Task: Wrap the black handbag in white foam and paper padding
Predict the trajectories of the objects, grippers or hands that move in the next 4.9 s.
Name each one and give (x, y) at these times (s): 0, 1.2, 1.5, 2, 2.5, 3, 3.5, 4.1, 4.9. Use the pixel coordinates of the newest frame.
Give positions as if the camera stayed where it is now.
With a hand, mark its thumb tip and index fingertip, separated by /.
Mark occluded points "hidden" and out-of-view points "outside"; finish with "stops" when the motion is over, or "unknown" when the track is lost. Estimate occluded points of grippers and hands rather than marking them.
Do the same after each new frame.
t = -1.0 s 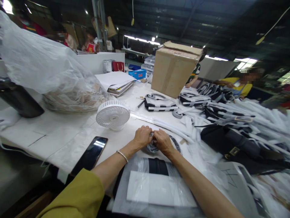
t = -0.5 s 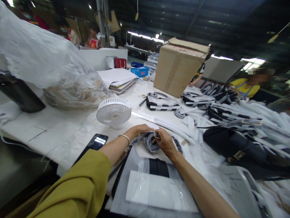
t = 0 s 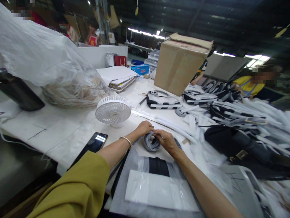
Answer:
coiled strap in white wrapping: (152, 141) (154, 146) (153, 147) (152, 145) (150, 145) (152, 146) (150, 139) (151, 141) (149, 141)
left hand: (153, 130)/(149, 132) (159, 138)/(158, 136) (156, 143)/(154, 140) (153, 140)/(152, 138) (151, 137)/(151, 136) (154, 138)/(152, 136) (153, 133)/(149, 129) (153, 135)/(149, 131) (151, 135)/(148, 131)
right hand: (156, 135)/(153, 135) (158, 143)/(159, 140) (156, 143)/(159, 141) (154, 138)/(155, 137) (154, 137)/(152, 136) (156, 139)/(154, 134) outside outside outside

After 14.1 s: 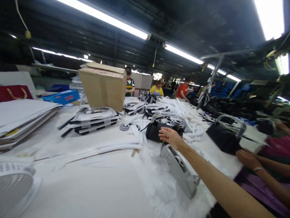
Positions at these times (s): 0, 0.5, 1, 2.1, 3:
black handbag with gold clasp: (163, 130) (164, 130) (137, 129) outside outside
right hand: (160, 130)/(162, 129) (168, 99)/(164, 100) (150, 55)/(144, 60) outside (91, 179)/(88, 178)

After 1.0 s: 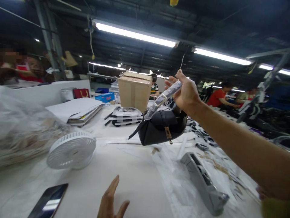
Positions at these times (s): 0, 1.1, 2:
black handbag with gold clasp: (162, 126) (118, 198) (122, 200)
left hand: (123, 198)/(118, 181) (105, 205)/(117, 184) outside
right hand: (179, 70)/(173, 73) (139, 196)/(124, 178) (130, 152)/(127, 151)

